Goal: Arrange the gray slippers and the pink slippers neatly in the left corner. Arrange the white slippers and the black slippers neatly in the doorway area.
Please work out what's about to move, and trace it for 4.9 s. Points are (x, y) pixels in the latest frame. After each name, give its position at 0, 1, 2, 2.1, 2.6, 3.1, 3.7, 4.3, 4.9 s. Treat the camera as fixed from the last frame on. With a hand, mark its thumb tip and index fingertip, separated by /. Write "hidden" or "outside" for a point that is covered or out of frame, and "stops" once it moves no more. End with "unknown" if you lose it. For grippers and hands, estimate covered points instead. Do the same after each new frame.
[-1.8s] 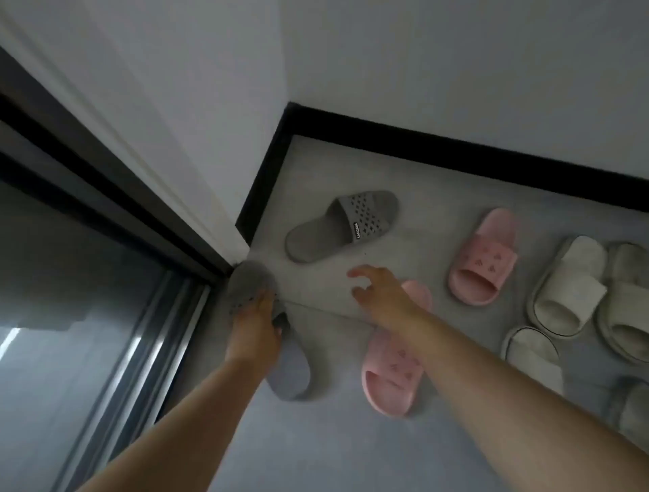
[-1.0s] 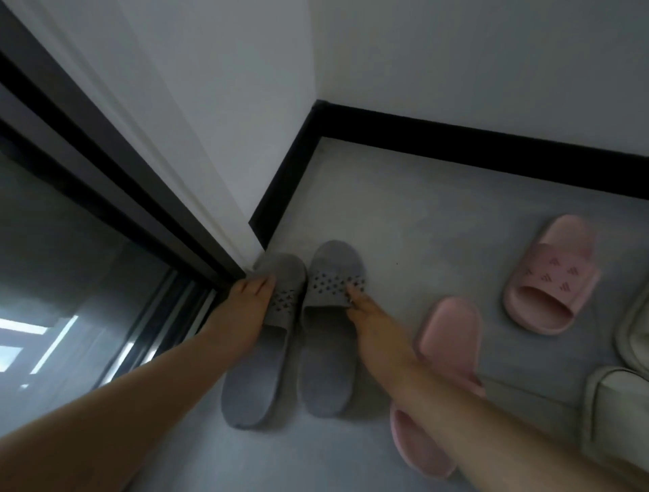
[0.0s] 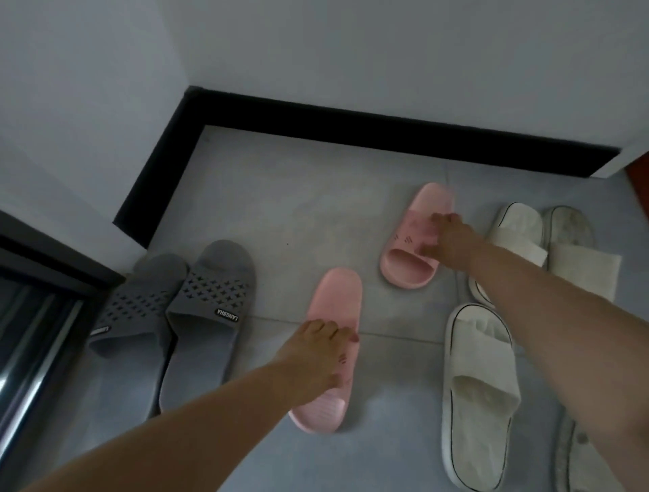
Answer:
pink slipper: (328, 350) (284, 339) (259, 306) stops
pink slipper: (418, 236) (346, 343) stops
white slipper with black trim: (480, 396) (480, 396) (473, 399) (469, 397) (452, 410) (435, 455) (444, 461) (467, 371) (428, 346)
white slipper with black trim: (510, 249) (510, 249) (510, 249) (510, 249) (523, 270) (531, 303) (594, 383) (621, 394) (621, 394)
left hand: (346, 375)/(358, 327) (320, 355)/(323, 330) (481, 330)/(478, 281) (497, 310)/(502, 259) (499, 295)/(512, 243) (492, 329)/(495, 271) (503, 366)/(519, 327) (431, 313)/(418, 319) (417, 356)/(401, 334)
right hand: (418, 248)/(436, 213) (366, 349)/(357, 317) (500, 398)/(514, 332) (488, 387)/(495, 316) (479, 407)/(476, 338) (462, 458)/(445, 387) (463, 436)/(458, 378) (465, 332)/(452, 315) (439, 353)/(407, 318)

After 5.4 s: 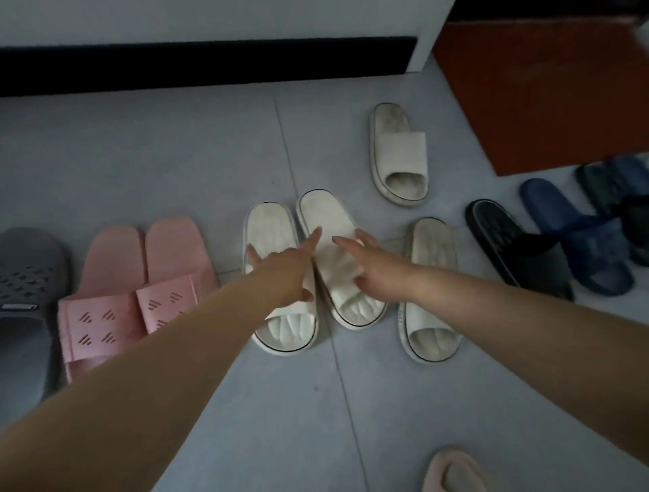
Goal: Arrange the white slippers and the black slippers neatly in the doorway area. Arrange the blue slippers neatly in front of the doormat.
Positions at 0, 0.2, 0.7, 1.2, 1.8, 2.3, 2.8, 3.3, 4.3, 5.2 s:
stained white slipper: (399, 154) (399, 154) (399, 154) (402, 159) (389, 229) (412, 245) (412, 234) stops
stained white slipper: (431, 290) (431, 290) (426, 293) (475, 284) (449, 253) (461, 244) (454, 242) stops
black slipper with white trim: (519, 254) (519, 254) (519, 254) (519, 254) (519, 254) (519, 254) (519, 254) (519, 254) (546, 249) (575, 228)
black slipper with white trim: (619, 208) (619, 208) (619, 208) (619, 208) (619, 208) (619, 208) (619, 208) (630, 210) (585, 234) (589, 221)
blue slipper: (577, 237) (577, 237) (577, 237) (577, 237) (577, 237) (577, 237) (577, 237) (603, 228) outside (607, 229)
blue slipper: (633, 181) (633, 181) (633, 181) (633, 181) (633, 181) (633, 181) (633, 181) (633, 181) (633, 181) outside
left hand: (312, 297)/(317, 228) (317, 291)/(323, 250) (355, 231)/(346, 198) (418, 185)/(410, 134) (405, 262)/(396, 209) (440, 281)/(429, 214) (586, 258)/(577, 202) (604, 236)/(575, 216) (555, 256)/(544, 203) (632, 247)/(611, 212)
right hand: (353, 277)/(333, 234) (413, 321)/(390, 286) (467, 324)/(449, 263) (513, 277)/(539, 266) (499, 237)/(483, 239) (553, 253)/(512, 219) outside outside/(640, 194) (639, 250)/(605, 226) outside

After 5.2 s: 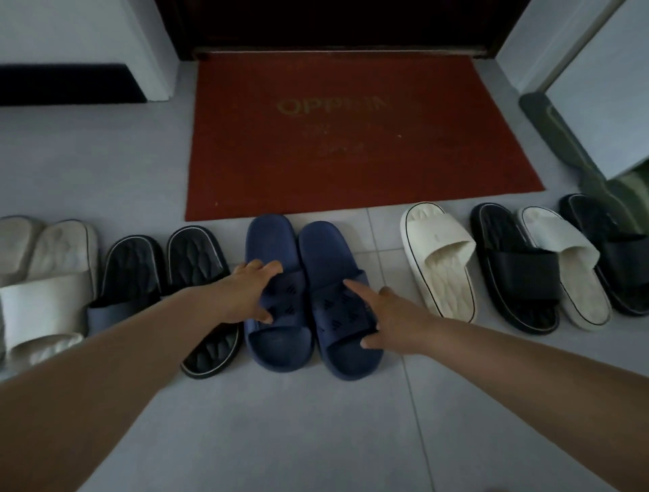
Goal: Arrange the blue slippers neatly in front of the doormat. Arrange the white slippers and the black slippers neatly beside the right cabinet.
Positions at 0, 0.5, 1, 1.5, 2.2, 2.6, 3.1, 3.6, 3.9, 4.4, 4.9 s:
white quilted slipper: (439, 264) (439, 264) (439, 264) (437, 263) (392, 274) (400, 275) (397, 275) (428, 277) (434, 278) stops
white quilted slipper: (566, 266) (566, 266) (561, 265) (564, 261) (453, 271) (470, 267) (470, 267) (470, 267) (486, 271) stops
black quilted slipper: (515, 268) (515, 268) (515, 268) (515, 268) (515, 268) (507, 265) (531, 260) (554, 258) (555, 259) (614, 213) (535, 267)
black quilted slipper: (610, 254) (610, 254) (610, 254) (610, 254) (610, 254) (610, 254) (610, 254) (608, 251) (608, 254) (569, 261) (591, 249)
left hand: (275, 321)/(281, 273) (412, 292)/(408, 240) (425, 253)/(434, 219) (423, 257)/(433, 223) (370, 268)/(384, 226) (417, 276)/(424, 223) (424, 261)/(415, 224) (451, 260)/(439, 230) (457, 265)/(442, 230) (478, 281)/(490, 240) (489, 282)/(491, 240)
right hand: (359, 341)/(344, 276) (501, 326)/(505, 290) (561, 244)/(585, 238) (583, 230)/(584, 230) (455, 238)/(462, 228) (541, 267)/(545, 275) (568, 292)/(550, 242) (579, 280)/(573, 237) (585, 276)/(594, 258) (618, 223)/(610, 229) (568, 267)/(584, 256)

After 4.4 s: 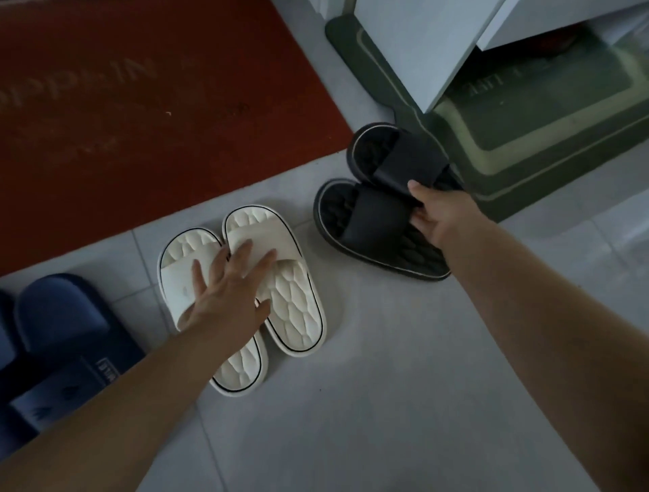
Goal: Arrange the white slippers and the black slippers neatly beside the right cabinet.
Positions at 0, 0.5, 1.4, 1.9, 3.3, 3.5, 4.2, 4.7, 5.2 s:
white quilted slipper: (211, 310) (211, 310) (211, 310) (226, 298) (223, 281) stops
white quilted slipper: (275, 280) (275, 280) (275, 280) (288, 269) (280, 256) stops
black quilted slipper: (408, 165) (359, 239) (360, 218) (359, 215) (363, 226) (363, 226) (358, 228) stops
black quilted slipper: (380, 229) (403, 206) (410, 197) (408, 205) (410, 204) (409, 207) (398, 208) (401, 203) (346, 221)
left hand: (270, 293)/(271, 241) (278, 293)/(269, 242) (235, 311)/(221, 257) (200, 290)/(187, 257) (228, 287)/(202, 240) (214, 284)/(191, 240) (208, 301)/(185, 257) (197, 293)/(180, 251) (201, 298)/(198, 275)
right hand: (402, 182)/(404, 186) (379, 237)/(400, 215) (379, 211)/(406, 197) (313, 243)/(300, 216) (393, 209)/(403, 209) (383, 214)/(406, 207) (392, 207)/(398, 198) (396, 205)/(402, 199) (286, 243)/(282, 208)

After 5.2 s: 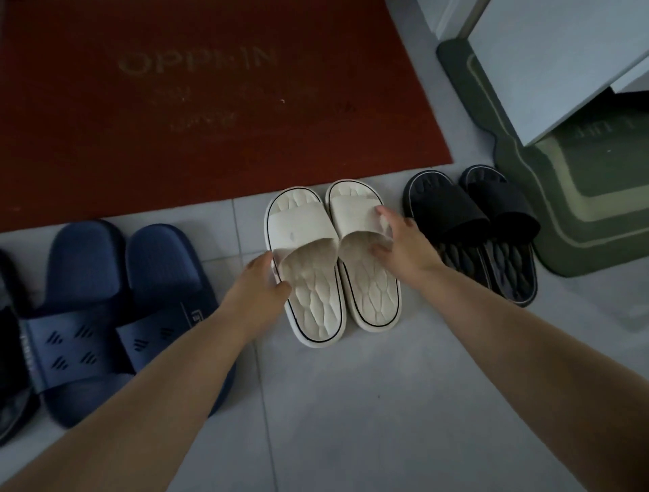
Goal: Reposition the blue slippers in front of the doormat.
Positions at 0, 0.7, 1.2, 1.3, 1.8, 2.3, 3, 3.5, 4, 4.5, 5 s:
blue slipper: (79, 325) (79, 325) (107, 311) (122, 278) (194, 271) (187, 273) (222, 294) (208, 293) stops
blue slipper: (174, 320) (174, 320) (176, 350) (160, 354) (161, 373) (171, 351) (147, 314) (127, 310) (120, 289) stops
left hand: (291, 276)/(290, 255) (135, 338)/(129, 277) (145, 364)/(163, 329) (117, 353)/(139, 328) (148, 312)/(155, 312) (163, 366)/(79, 344) (120, 298)/(102, 242) (97, 288)/(112, 222) (288, 264)/(283, 216) (289, 267)/(288, 225) (291, 267)/(292, 232)
right hand: (373, 243)/(375, 209) (267, 299)/(249, 261) (156, 332)/(151, 287) (178, 333)/(161, 293) (178, 298)/(179, 294) (159, 306)/(169, 305) (187, 301)/(180, 297) (224, 293)/(218, 303) (372, 277)/(354, 248) (461, 259)/(441, 258) (468, 244)/(467, 226)

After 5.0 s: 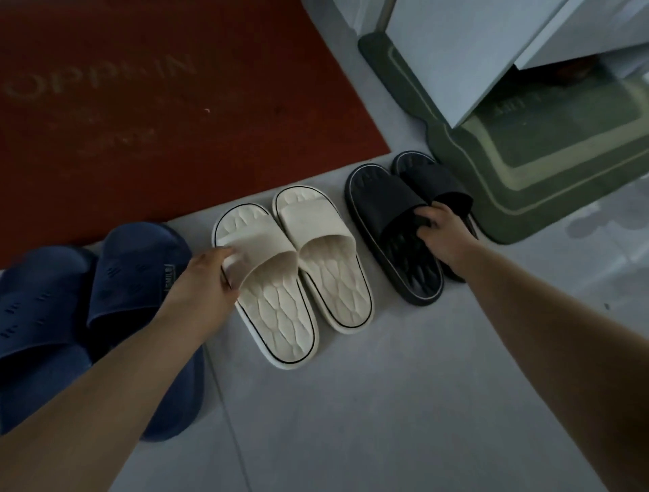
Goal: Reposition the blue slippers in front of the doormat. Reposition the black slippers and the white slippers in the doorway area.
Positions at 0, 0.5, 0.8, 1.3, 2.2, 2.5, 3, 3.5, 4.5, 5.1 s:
blue slipper: (147, 330) (147, 330) (147, 330) (147, 330) (171, 334) stops
blue slipper: (43, 345) (43, 345) (43, 345) (57, 367) (76, 376) stops
left hand: (240, 284)/(236, 246) (244, 286)/(230, 240) (246, 279)/(226, 239) (54, 378)/(42, 274) outside/(5, 321) outside outside outside outside outside
right hand: (417, 228)/(413, 211) (349, 252)/(357, 222) (339, 261)/(341, 217) (198, 338)/(177, 312) (196, 351)/(190, 328) outside outside outside outside outside

